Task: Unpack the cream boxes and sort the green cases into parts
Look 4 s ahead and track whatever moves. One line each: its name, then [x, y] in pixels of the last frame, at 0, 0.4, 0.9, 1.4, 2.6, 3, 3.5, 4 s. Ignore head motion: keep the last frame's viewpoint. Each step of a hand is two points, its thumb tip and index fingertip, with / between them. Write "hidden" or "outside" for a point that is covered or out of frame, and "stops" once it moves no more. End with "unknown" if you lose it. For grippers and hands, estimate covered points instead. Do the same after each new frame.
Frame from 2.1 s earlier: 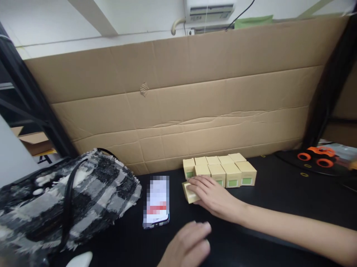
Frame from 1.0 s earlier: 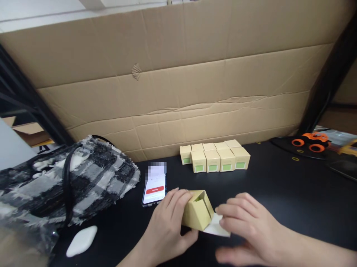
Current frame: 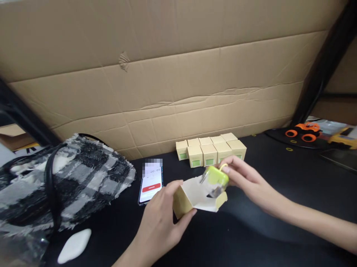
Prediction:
cream cardboard box: [192, 197] [183, 188] [187, 196] [197, 210] [261, 146] stops
green case lid: [216, 177] [219, 185] [220, 184] [220, 184] [204, 211] [212, 176] [209, 224] [207, 229]
clear plastic case base: [212, 188] [218, 194] [217, 193] hidden [201, 224] [192, 204] [177, 187] [177, 187]
small yellow ring pin: [224, 168] [222, 173] [220, 180] [220, 180] [207, 205] [217, 163] [210, 208] hidden
left hand: [188, 208]/[183, 185] [185, 187]/[172, 181] [188, 191]/[185, 187] [189, 193]/[174, 190] [209, 237]/[189, 189] [196, 216]/[191, 188] [205, 226]/[217, 221] [217, 245]/[209, 221]
right hand: [224, 168]/[221, 173] [222, 183]/[216, 177] [222, 230]/[208, 226] [228, 240]/[205, 227] [207, 212]/[208, 207] [214, 167]/[217, 174] [209, 202]/[210, 211] [221, 251]/[199, 229]

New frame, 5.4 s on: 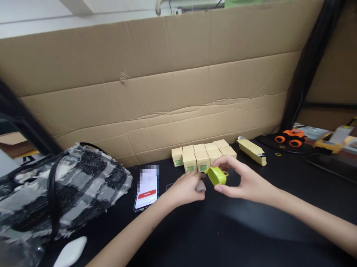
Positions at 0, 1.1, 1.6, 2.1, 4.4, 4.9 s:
cream cardboard box: [228, 153] [228, 153] [228, 153] [228, 153] [228, 159] [199, 227]
green case lid: [216, 176] [201, 212] [201, 212] [207, 223] [215, 179] [215, 179]
small yellow ring pin: hidden hidden hidden [214, 218] [234, 178] [234, 178]
left hand: [204, 193]/[209, 182] [202, 215]/[206, 207] [201, 218]/[206, 207] [207, 223]/[206, 222] unknown
right hand: [217, 185]/[214, 167] [208, 221]/[214, 211] [207, 211]/[215, 214] [217, 232]/[198, 212] [234, 161]/[229, 153] [221, 225]/[200, 195]

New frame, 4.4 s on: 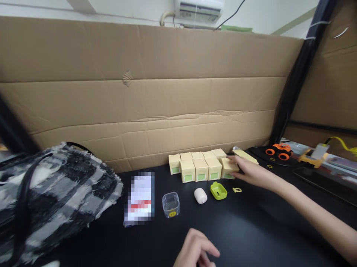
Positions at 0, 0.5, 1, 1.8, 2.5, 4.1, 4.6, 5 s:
cream cardboard box: [229, 168] [215, 246] [199, 229] [209, 236] [191, 210] [237, 179] [268, 164] [268, 164]
green case lid: hidden hidden hidden [211, 221] [219, 226] [219, 226] [218, 228] [200, 243]
clear plastic case base: hidden hidden hidden [202, 216] hidden [220, 242] [217, 242] [198, 258]
small yellow ring pin: hidden hidden hidden [220, 214] [218, 220] [218, 220] [217, 221] [202, 236]
right hand: [232, 171]/[227, 162] [227, 242]/[207, 208] [228, 261]/[219, 236] [221, 213]/[219, 216] [225, 233]/[215, 224] [253, 183]/[239, 178] [271, 154]/[266, 150] [205, 246]/[201, 247]

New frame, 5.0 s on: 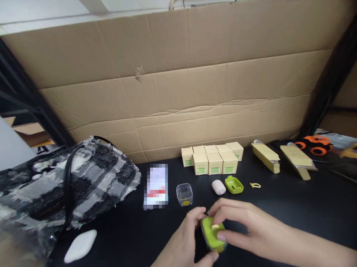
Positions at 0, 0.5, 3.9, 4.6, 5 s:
green case lid: [213, 232] [238, 194] [248, 256] [238, 213] [233, 230]
clear plastic case base: [211, 245] [198, 224] [184, 211] stops
pale pink roller: hidden [235, 206] [219, 252] [213, 185] [211, 185]
small yellow ring pin: [215, 226] [240, 181] hidden hidden hidden
left hand: [211, 260]/[204, 211] [190, 238]/[200, 212] [233, 258]/[211, 234] [217, 190]/[213, 188] [227, 237]/[223, 215]
right hand: [218, 236]/[215, 236] [239, 180]/[237, 189] [245, 263]/[230, 243] [247, 237]/[231, 209] [239, 260]/[230, 231]

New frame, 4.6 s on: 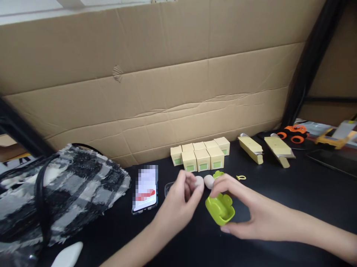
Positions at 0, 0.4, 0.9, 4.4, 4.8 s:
cream cardboard box: [216, 158] [216, 158] [216, 158] [217, 162] [218, 173]
green case lid: [220, 208] [213, 226] [214, 246] [230, 176] [230, 176]
left hand: [201, 188]/[198, 187] [207, 235]/[207, 212] [218, 261]/[210, 242] [219, 260]/[221, 258] [210, 237]/[208, 216]
right hand: [228, 231]/[213, 206] [220, 254]/[212, 227] [222, 253]/[222, 261] [217, 164]/[214, 156] [228, 180]/[210, 164]

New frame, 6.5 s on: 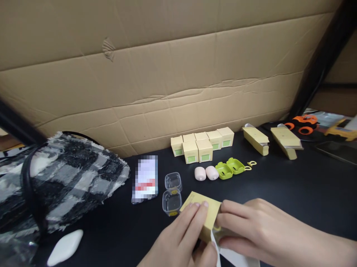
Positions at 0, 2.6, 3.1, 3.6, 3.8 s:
cream cardboard box: [202, 214] [228, 182] [262, 129] [265, 130] [265, 130]
green case with clear base and ring: hidden hidden [225, 195] [225, 196] [217, 227]
left hand: [199, 235]/[205, 244] [182, 199]/[197, 196] unknown
right hand: [223, 241]/[217, 234] [243, 181]/[233, 180] [285, 127]/[272, 129] [228, 200]/[226, 200] [221, 226]/[220, 229]

